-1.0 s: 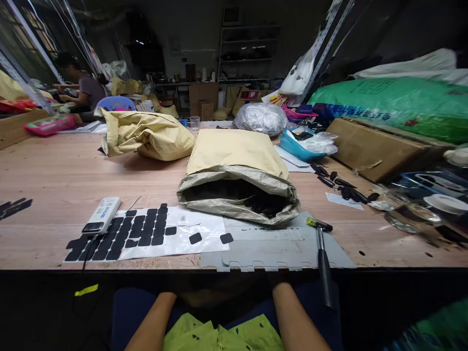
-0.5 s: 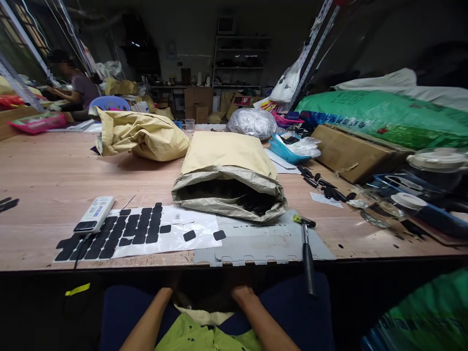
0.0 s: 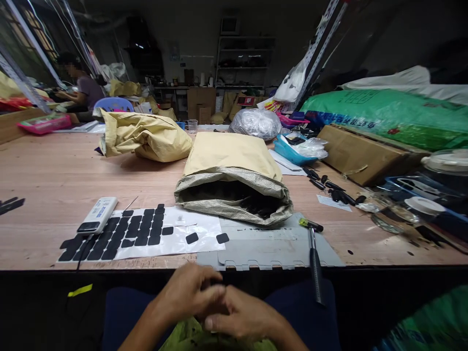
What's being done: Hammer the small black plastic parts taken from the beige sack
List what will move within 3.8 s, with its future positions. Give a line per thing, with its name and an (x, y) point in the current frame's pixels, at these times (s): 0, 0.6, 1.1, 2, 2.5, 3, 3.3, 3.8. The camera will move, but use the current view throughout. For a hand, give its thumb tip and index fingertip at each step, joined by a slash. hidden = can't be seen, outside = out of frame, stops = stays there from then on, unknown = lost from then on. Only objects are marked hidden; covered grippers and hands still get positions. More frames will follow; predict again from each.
small hammer with black grip: (314, 259) (314, 259) (314, 259) (312, 252) (317, 276) (278, 271) (254, 268) (253, 265)
small black plastic parts: hidden hidden hidden hidden (219, 236) (229, 241) stops
left hand: (220, 287)/(222, 287) (206, 212)/(206, 216) (204, 203)/(202, 204) unknown
right hand: (210, 323)/(208, 320) (229, 216)/(230, 220) (240, 223)/(237, 223) (308, 254)/(312, 248) (303, 269)/(311, 263) unknown

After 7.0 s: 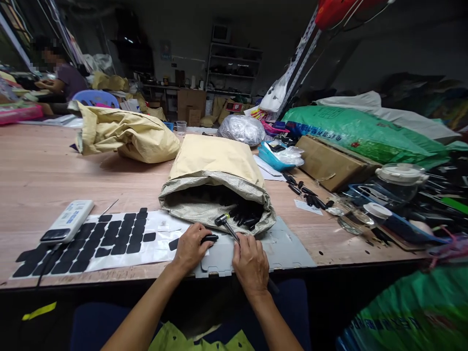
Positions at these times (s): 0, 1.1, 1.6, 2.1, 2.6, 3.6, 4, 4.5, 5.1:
small hammer with black grip: (243, 246) (235, 258) (240, 247) (241, 243) (240, 243) (242, 247) (240, 241) (236, 252) (222, 257)
small black plastic parts: (208, 239) (208, 237) (208, 237) (214, 257) hidden hidden hidden hidden hidden
left hand: (210, 240)/(213, 234) (208, 240)/(211, 236) (208, 241)/(210, 237) (215, 264)/(219, 260) (189, 303)/(193, 300) unknown
right hand: (239, 242)/(237, 234) (233, 261)/(227, 241) (235, 245)/(231, 231) (235, 235)/(231, 225) (235, 235)/(232, 226) (231, 236)/(229, 231) (232, 234)/(230, 228) (231, 249)/(227, 235) (223, 255)/(216, 239)

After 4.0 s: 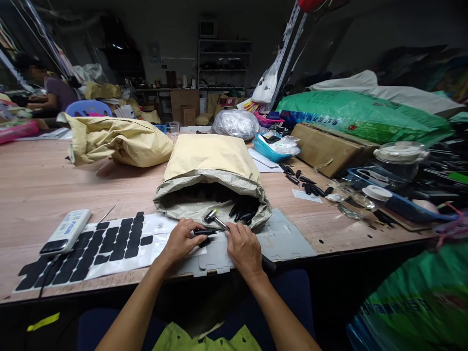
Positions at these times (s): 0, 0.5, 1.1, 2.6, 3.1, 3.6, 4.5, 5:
small hammer with black grip: (238, 237) (232, 248) (219, 254) (234, 237) (235, 236) (234, 236) (233, 246) (227, 255)
left hand: (205, 233)/(206, 229) (204, 238)/(202, 232) (204, 238)/(202, 236) (211, 318)/(219, 314) (194, 197)/(190, 195) (184, 202)/(184, 195) (205, 240)/(204, 235) (205, 240)/(205, 237)
right hand: (229, 231)/(227, 225) (228, 246)/(223, 232) (220, 253)/(213, 237) (226, 230)/(224, 222) (226, 230)/(224, 223) (226, 229)/(224, 223) (227, 240)/(223, 225) (222, 253)/(216, 235)

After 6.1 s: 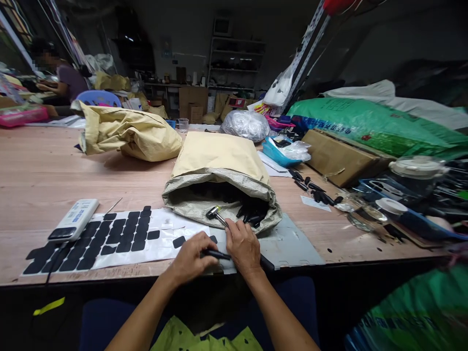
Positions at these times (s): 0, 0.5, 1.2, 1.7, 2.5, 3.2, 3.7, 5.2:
small hammer with black grip: (238, 238) (239, 236) (238, 235) (238, 236) (249, 242) (239, 257) (246, 237) (242, 237)
left hand: (219, 259)/(220, 255) (198, 304)/(203, 287) unknown
right hand: (230, 227)/(227, 219) (230, 228)/(227, 218) (230, 227)/(227, 218) (230, 227)/(227, 219) (243, 235)/(241, 220) (236, 255)/(230, 234) (240, 229)/(236, 219) (235, 230)/(233, 226)

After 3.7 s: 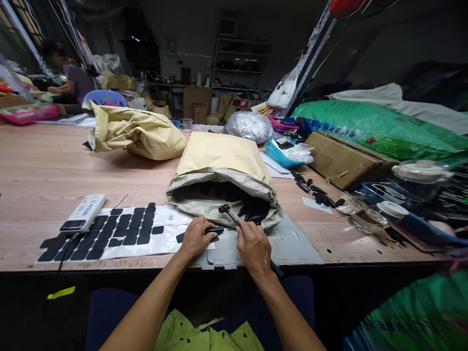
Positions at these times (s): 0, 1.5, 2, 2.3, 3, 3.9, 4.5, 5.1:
small hammer with black grip: (247, 236) (243, 236) (244, 237) (243, 234) (245, 250) (246, 239) stops
small black plastic parts: hidden hidden (238, 202) (210, 228) (214, 229) (213, 231) (235, 288) hidden
right hand: (241, 227)/(237, 218) (236, 229)/(234, 226) (236, 229)/(233, 220) (237, 228)/(233, 219) (240, 248)/(236, 232) (240, 232)/(235, 221) stops

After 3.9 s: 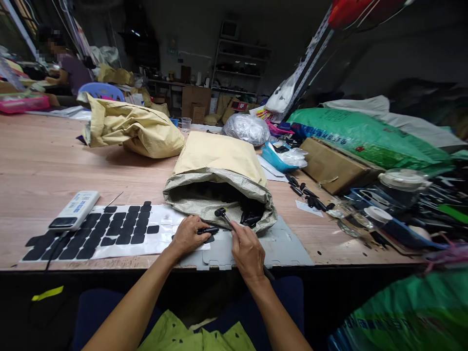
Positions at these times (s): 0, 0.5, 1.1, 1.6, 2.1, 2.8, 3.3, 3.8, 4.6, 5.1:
small hammer with black grip: (241, 240) (240, 241) (240, 242) (241, 241) (241, 241) (243, 244) (231, 256) (231, 251) (240, 237) (240, 237)
small black plastic parts: (208, 231) (229, 289) hidden hidden hidden hidden hidden hidden hidden hidden
small black plastic parts: hidden hidden hidden hidden hidden (210, 233) (208, 234) (210, 233) (217, 300) hidden
left hand: (209, 233)/(212, 228) (226, 292)/(231, 285) unknown
right hand: (236, 232)/(231, 221) (234, 232)/(230, 222) (234, 233)/(231, 222) (234, 232)/(231, 222) (234, 232)/(231, 222) (240, 242)/(237, 229) (231, 255)/(225, 239) (229, 246)/(223, 231) (235, 229)/(232, 220) (233, 230)/(231, 220)

